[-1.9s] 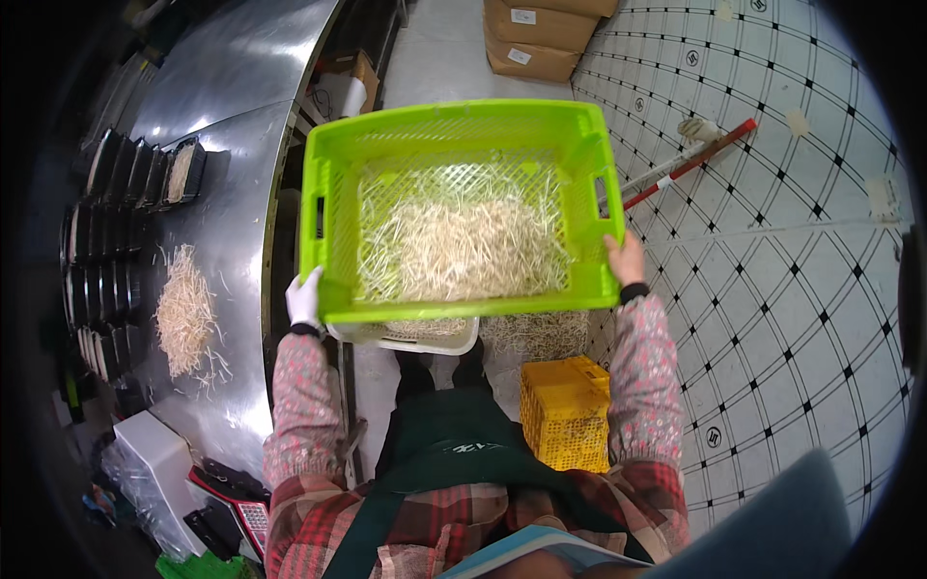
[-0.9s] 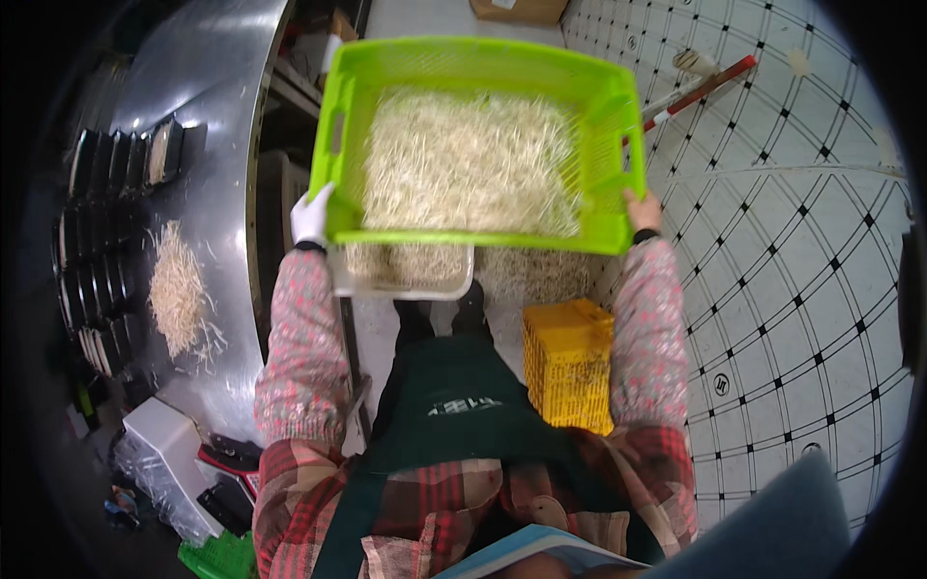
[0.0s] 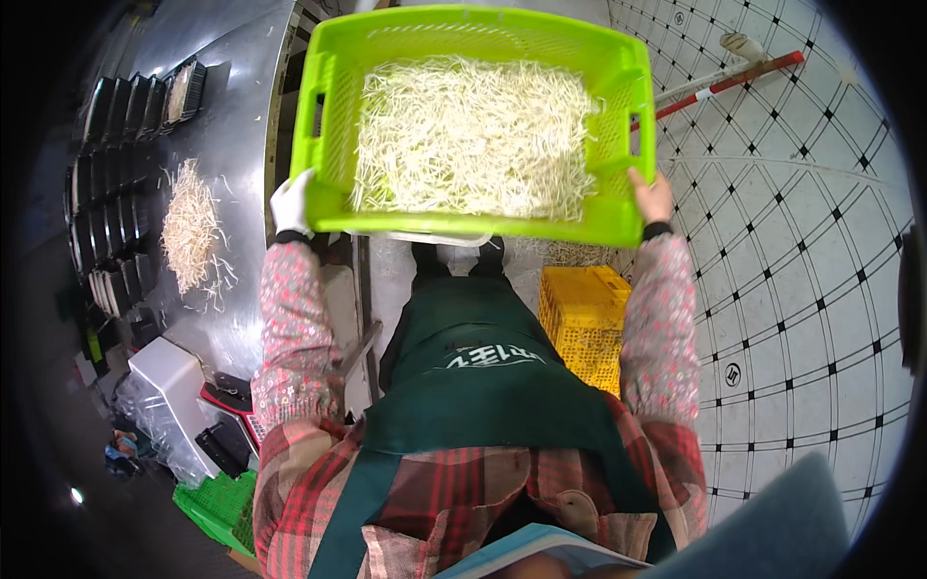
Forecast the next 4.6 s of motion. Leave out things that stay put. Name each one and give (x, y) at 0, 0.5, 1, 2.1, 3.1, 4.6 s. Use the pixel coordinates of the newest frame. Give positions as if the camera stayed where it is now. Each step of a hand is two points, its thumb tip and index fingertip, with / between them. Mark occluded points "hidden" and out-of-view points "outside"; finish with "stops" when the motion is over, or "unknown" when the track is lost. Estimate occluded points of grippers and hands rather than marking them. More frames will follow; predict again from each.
lime green plastic basket: (475, 127) (483, 124) (492, 103) (528, 129) (503, 144) (529, 144)
bunch of bean sprouts: (472, 140) (480, 133) (490, 118) (542, 140) (512, 145) (529, 144)
left hand: (312, 171)/(313, 173) (322, 173)/(325, 174) (329, 148)/(331, 152) (363, 170)/(361, 168) (334, 192)/(336, 189) (364, 198)/(361, 196)
right hand: (631, 172)/(641, 175) (642, 169)/(651, 171) (657, 148)/(662, 151) (672, 208)/(678, 212) (639, 223)/(647, 225) (677, 219)/(682, 220)

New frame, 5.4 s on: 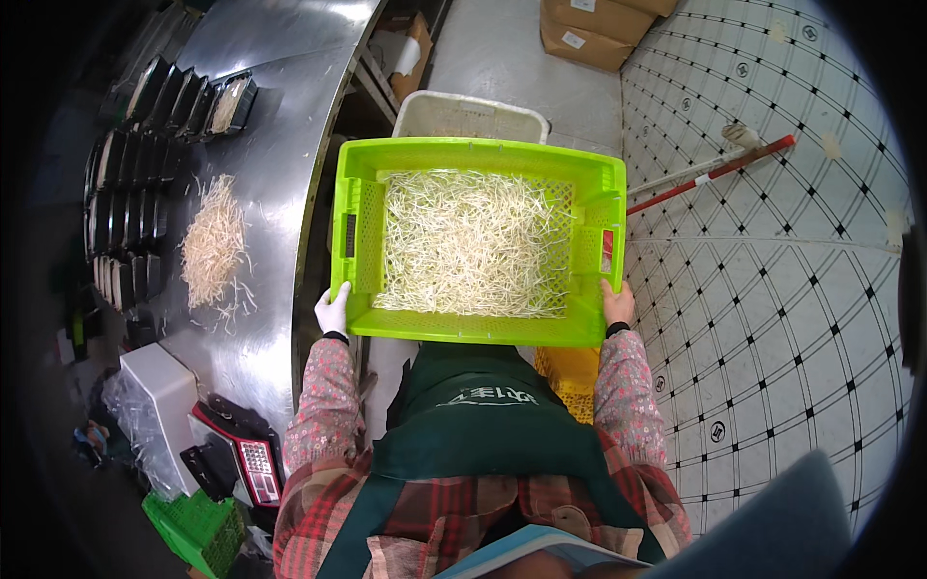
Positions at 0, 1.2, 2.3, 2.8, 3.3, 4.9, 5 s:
lime green plastic basket: (478, 242) (463, 249) (455, 243) (460, 243) (474, 256) (498, 214) (501, 204)
bunch of bean sprouts: (471, 243) (441, 252) (426, 246) (440, 246) (460, 255) (521, 232) (529, 225)
left hand: (346, 284)/(343, 283) (360, 300)/(353, 304) (364, 304)/(356, 305) (364, 298)/(357, 303) (360, 296)/(356, 298) (343, 257)/(346, 259) (337, 272)/(345, 270)
right hand: (603, 282)/(613, 282) (452, 183)/(454, 181) (447, 199)/(452, 198) (512, 193)/(523, 187) (603, 300)/(618, 303) (647, 262)/(652, 260) (658, 275)/(669, 262)

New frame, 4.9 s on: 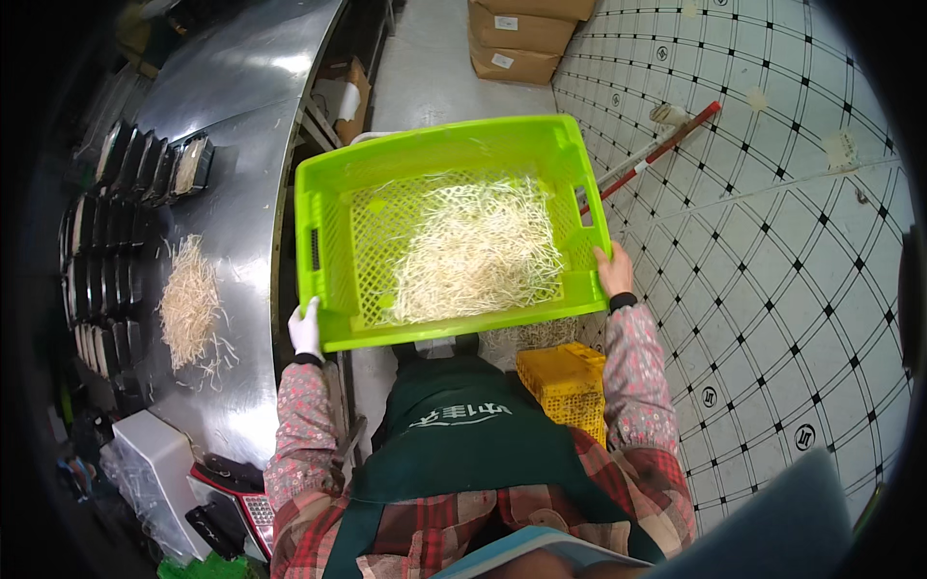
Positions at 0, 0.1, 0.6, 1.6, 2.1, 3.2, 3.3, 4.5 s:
lime green plastic basket: (452, 236) (452, 226) (447, 190) (425, 274) stops
bunch of bean sprouts: (475, 249) (481, 239) (432, 246) (413, 272) (411, 262) (199, 339) stops
left hand: (314, 300)/(317, 302) (310, 315)/(317, 313) (314, 269)/(317, 273) (348, 326)/(325, 312) (398, 286)/(373, 297) (230, 399)/(223, 409) (238, 393)/(227, 402) (407, 261)/(409, 254)
right hand: (599, 252)/(605, 250) (609, 259)/(618, 245) (612, 213)/(616, 218) (519, 284)/(532, 265) (429, 285)/(452, 275) (283, 310)/(280, 283) (309, 302)/(307, 276) (412, 260)/(416, 250)

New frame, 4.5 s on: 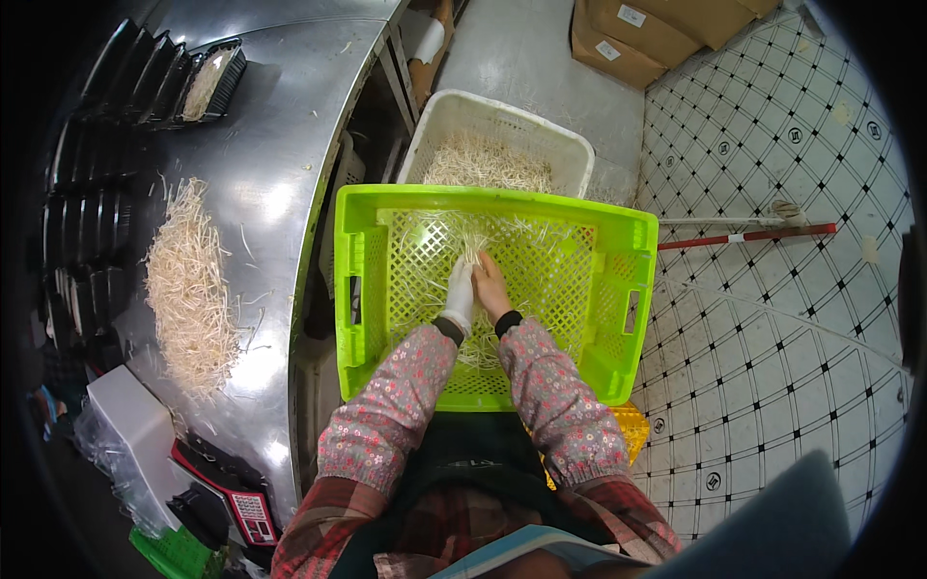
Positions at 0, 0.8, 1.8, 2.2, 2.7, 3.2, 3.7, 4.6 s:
lime green plastic basket: (492, 289) (492, 289) (503, 303) (520, 306) (524, 306) (547, 307) (564, 217) hidden
left hand: (468, 263)/(469, 253) (239, 393)/(217, 373) (359, 310)/(358, 311) (338, 344)/(347, 340) (376, 306)/(377, 313) (333, 344)/(359, 337) (297, 295)/(329, 268) (59, 382)/(51, 354)
right hand: (475, 265)/(479, 251) (403, 319)/(416, 274) (627, 340)/(632, 345) (656, 354)/(657, 350) (652, 330)/(657, 333) (705, 362)/(704, 356) (788, 323)/(788, 316) unknown

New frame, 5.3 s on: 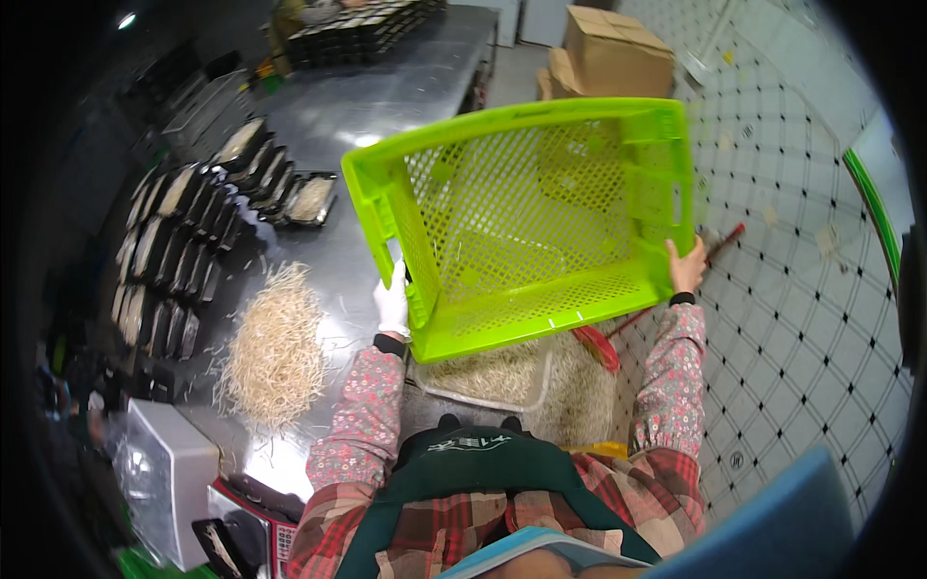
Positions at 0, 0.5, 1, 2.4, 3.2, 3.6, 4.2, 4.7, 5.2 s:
lime green plastic basket: (521, 220) (522, 320) (542, 347) (528, 305) (532, 357) (531, 374) (510, 345) (516, 332) (513, 341)
left hand: (410, 263)/(415, 273) (463, 330)/(465, 332) (516, 372)/(509, 374) (503, 384)/(504, 376) (464, 357)/(456, 360) (439, 339)/(422, 332) (370, 375)/(372, 373) (366, 419)/(360, 420) (469, 347)/(468, 329)
right hand: (679, 246)/(705, 240) (598, 337)/(599, 336) (560, 250)/(553, 260) (598, 356)/(586, 352) (628, 347)/(649, 330) (630, 386)/(630, 399) (632, 328)/(631, 343) (626, 328)/(625, 342) (620, 329)/(617, 340)

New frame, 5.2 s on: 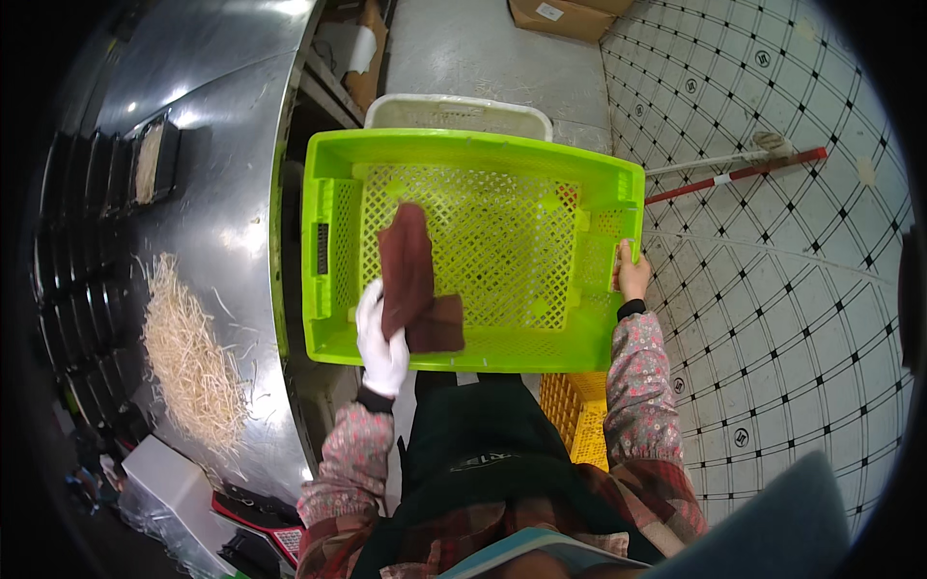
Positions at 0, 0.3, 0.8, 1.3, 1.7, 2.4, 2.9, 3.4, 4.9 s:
lime green plastic basket: (471, 249) (473, 249) (474, 219) (465, 226) (461, 223) (456, 229) (458, 167) (454, 160) (454, 160)
reddish-brown cloth: (413, 278) (407, 229) (550, 227) (386, 263) (380, 165) (483, 258) (379, 252) (369, 402) hidden
left hand: (393, 319)/(386, 292) (396, 238)/(367, 218) (562, 249)/(575, 216) (351, 277)/(376, 258) (394, 157)/(374, 156) (446, 276)/(476, 260) (356, 303)/(362, 266) (353, 402)/(347, 394) (426, 448)/(427, 441)
right hand: (625, 242)/(619, 252) (619, 248)/(614, 256) (614, 254)/(613, 253) (602, 239)/(601, 236) (600, 227)/(601, 223) (596, 225)/(599, 219) (601, 164)/(612, 161) (621, 270)/(626, 263) (623, 332)/(621, 328)

